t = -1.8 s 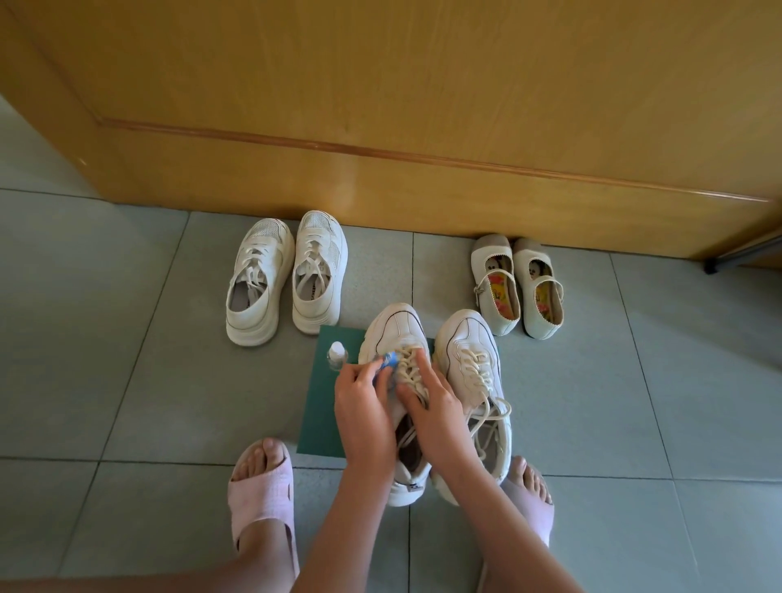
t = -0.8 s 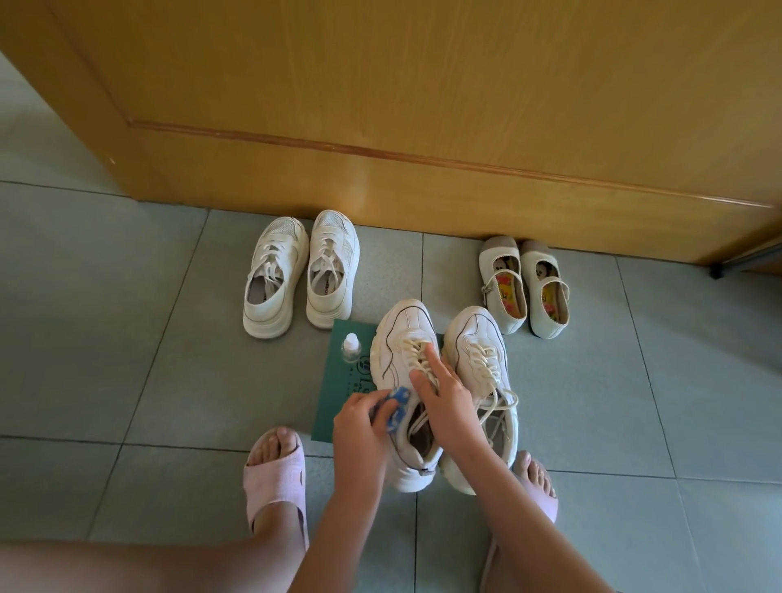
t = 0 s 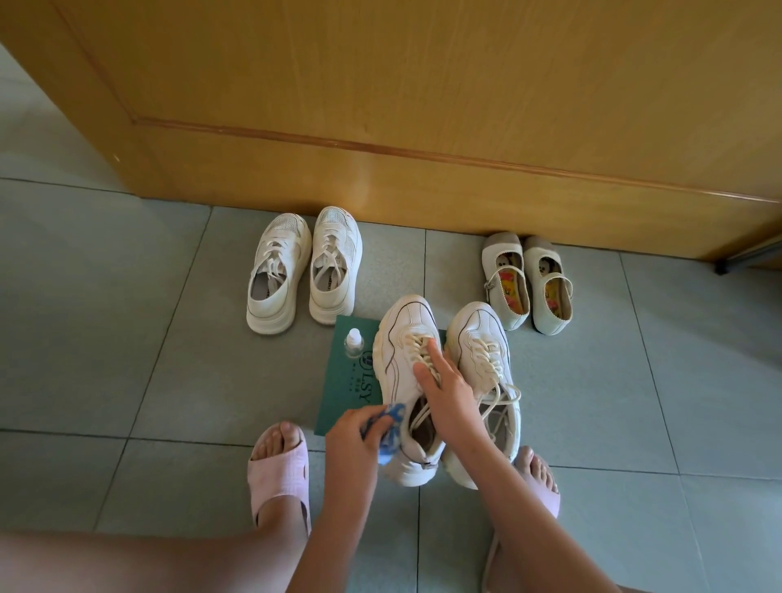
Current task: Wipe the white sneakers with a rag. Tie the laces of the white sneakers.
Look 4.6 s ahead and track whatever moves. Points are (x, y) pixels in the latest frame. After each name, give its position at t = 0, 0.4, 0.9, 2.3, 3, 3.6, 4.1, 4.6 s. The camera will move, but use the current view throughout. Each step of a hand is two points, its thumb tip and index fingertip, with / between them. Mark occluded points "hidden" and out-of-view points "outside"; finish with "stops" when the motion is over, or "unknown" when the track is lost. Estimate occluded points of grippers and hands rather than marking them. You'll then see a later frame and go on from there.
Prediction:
blue patterned rag: (389, 430) (382, 421) (395, 495) (366, 422) stops
white sneaker with dark trim: (407, 388) (406, 388) (405, 392) (407, 396) (418, 405) (418, 397) stops
left hand: (383, 414)/(386, 405) (381, 407)/(378, 397) (399, 459)/(395, 450) (348, 364)/(348, 348) (435, 363)/(432, 369) (421, 341)/(426, 349) (444, 356)/(446, 370) (426, 345)/(430, 348)
right hand: (418, 359)/(429, 335) (417, 358)/(430, 334) (417, 358)/(427, 334) (439, 374)/(447, 372) (467, 299)/(461, 327) (443, 359)/(454, 392) (447, 324)/(439, 339) (445, 343)/(455, 347)

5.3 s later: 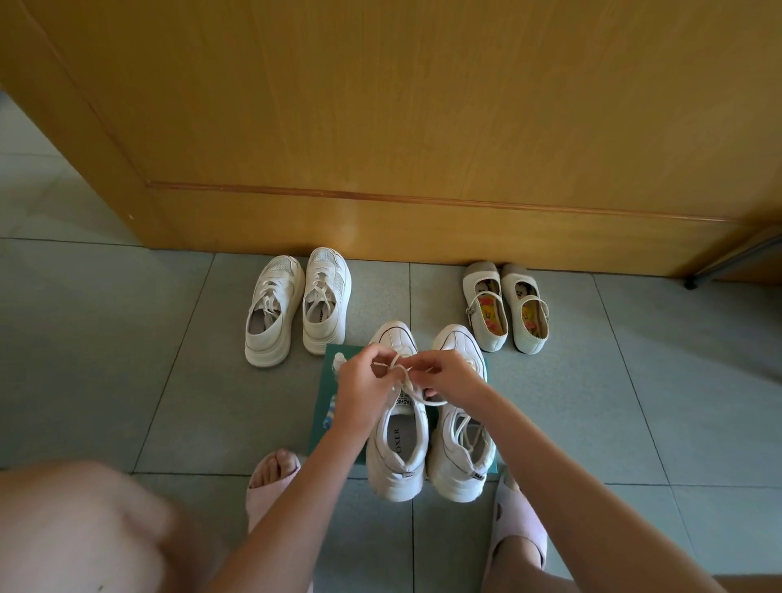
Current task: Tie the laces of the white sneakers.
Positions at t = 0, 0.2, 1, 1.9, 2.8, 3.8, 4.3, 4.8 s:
left hand: (405, 368)/(400, 360) (405, 371)/(402, 361) (402, 374)/(400, 365) (373, 372)/(356, 357) (380, 389)/(375, 385) (395, 352)/(407, 354) (417, 367)/(421, 373) (402, 353)/(410, 377)
right hand: (410, 374)/(399, 366) (409, 378)/(403, 375) (483, 333)/(469, 329) (438, 374)/(437, 380) (429, 379)/(433, 377) (402, 358)/(405, 360) (392, 350)/(396, 358) (403, 358)/(409, 356)

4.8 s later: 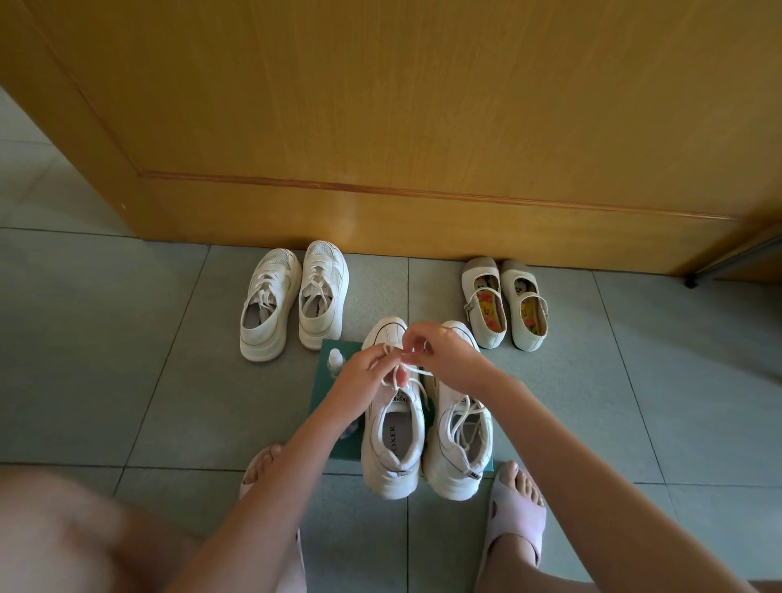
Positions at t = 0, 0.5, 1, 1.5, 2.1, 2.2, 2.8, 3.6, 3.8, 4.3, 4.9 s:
left hand: (398, 350)/(407, 374) (399, 366)/(402, 356) (401, 372)/(398, 363) (402, 371)/(399, 362) (361, 372)/(362, 375) (358, 371)/(361, 376) (350, 373)/(354, 377) (370, 383)/(370, 383) (367, 380)/(367, 380) (367, 385)/(366, 386) (348, 374)/(352, 377)
right hand: (399, 355)/(406, 353) (398, 375)/(406, 374) (391, 371)/(394, 376) (405, 370)/(401, 372) (435, 370)/(433, 381) (427, 363)/(420, 371) (444, 363)/(444, 378) (433, 369)/(430, 379) (456, 368)/(444, 379) (437, 378)/(434, 384) (456, 371)/(445, 379)

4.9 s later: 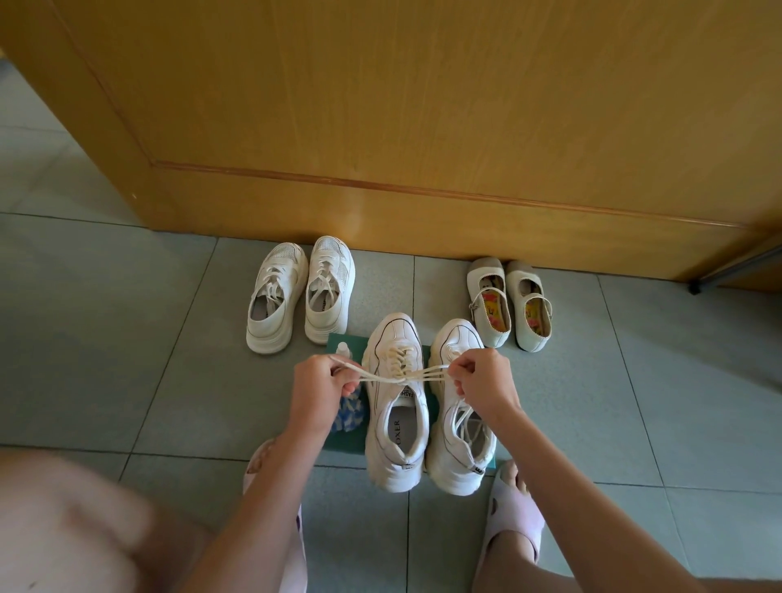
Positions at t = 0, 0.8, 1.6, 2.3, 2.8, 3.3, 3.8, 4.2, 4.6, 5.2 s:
white sneaker with dark trim: (397, 403) (397, 403) (396, 401) (397, 403) (411, 392) stops
left hand: (355, 367)/(360, 371) (378, 355)/(387, 348) (362, 352)/(372, 355) (353, 337)/(364, 337) (430, 376)/(444, 373) (476, 388)/(482, 379) (484, 366)/(477, 379) (477, 335)/(486, 328) (484, 333)/(492, 319) (474, 367)/(472, 360)
right hand: (462, 368)/(451, 375) (421, 351)/(420, 362) (439, 353)/(429, 365) (438, 332)/(432, 323) (459, 388)/(497, 406) (471, 384)/(481, 402) (511, 336)/(510, 351) (512, 333)/(509, 342) (515, 355)/(524, 333) (484, 384)/(489, 397)

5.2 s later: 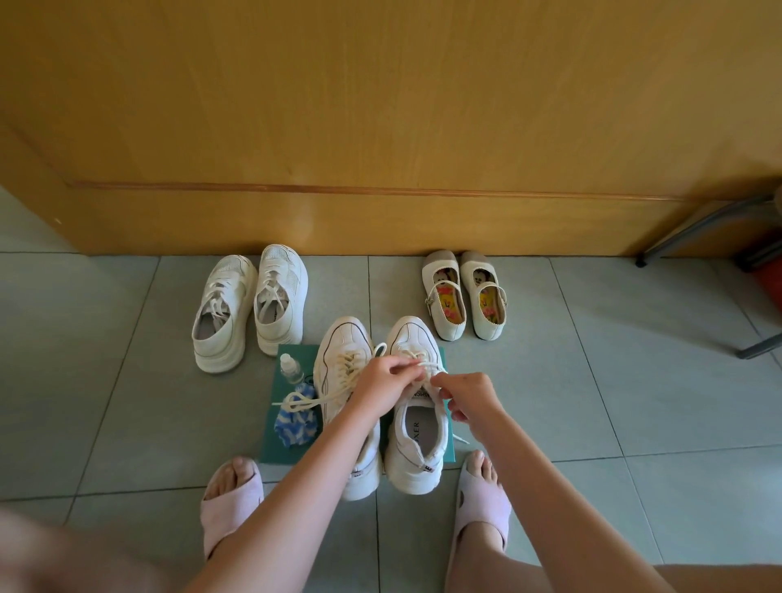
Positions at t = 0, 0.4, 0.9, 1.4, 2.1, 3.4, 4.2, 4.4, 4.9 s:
left hand: (420, 363)/(419, 356) (423, 361)/(426, 371) (434, 354)/(431, 370) (427, 369)/(431, 365) (421, 363)/(421, 357) (426, 372)/(422, 365) (414, 364)/(413, 353) (421, 379)/(419, 360) (413, 355)/(401, 379)
right hand: (433, 380)/(438, 393) (434, 344)/(431, 360) (427, 354)/(427, 360) (442, 365)/(434, 369) (424, 373)/(417, 374) (426, 367)/(413, 358) (434, 381)/(433, 381) (437, 383)/(438, 382) (446, 391)/(447, 386)

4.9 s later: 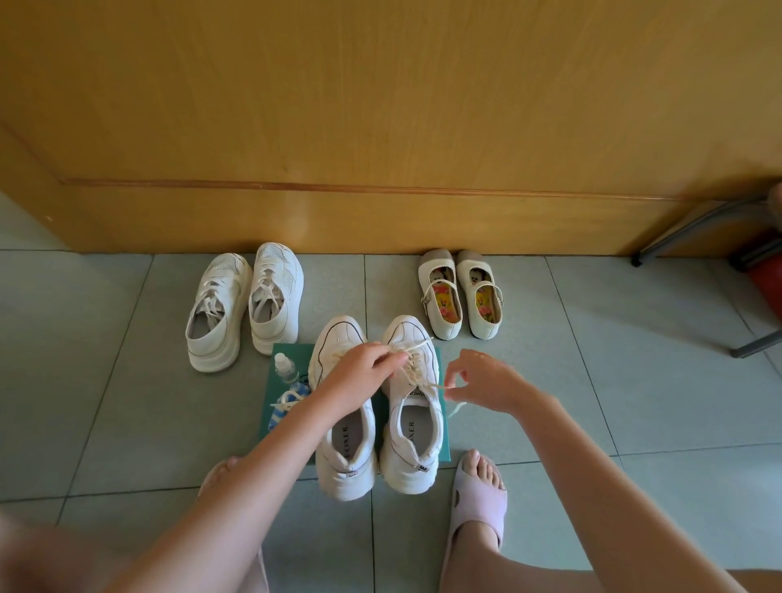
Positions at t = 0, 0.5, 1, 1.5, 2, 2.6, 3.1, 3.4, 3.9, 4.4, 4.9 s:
left hand: (408, 355)/(396, 379) (419, 345)/(426, 364) (425, 352)/(429, 370) (423, 347)/(430, 363) (422, 365)/(425, 360) (424, 365)/(418, 360) (425, 365)/(417, 358) (397, 359)/(390, 364) (371, 365)/(374, 362) (358, 363)/(365, 367) (364, 356)/(362, 363)
right hand: (442, 391)/(443, 385) (422, 353)/(425, 356) (424, 340)/(417, 342) (428, 350)/(430, 353) (427, 378)/(425, 377) (418, 375)/(419, 379) (429, 370)/(425, 368) (444, 384)/(445, 386) (453, 391)/(455, 395) (462, 383)/(464, 388) (457, 387)/(451, 377)

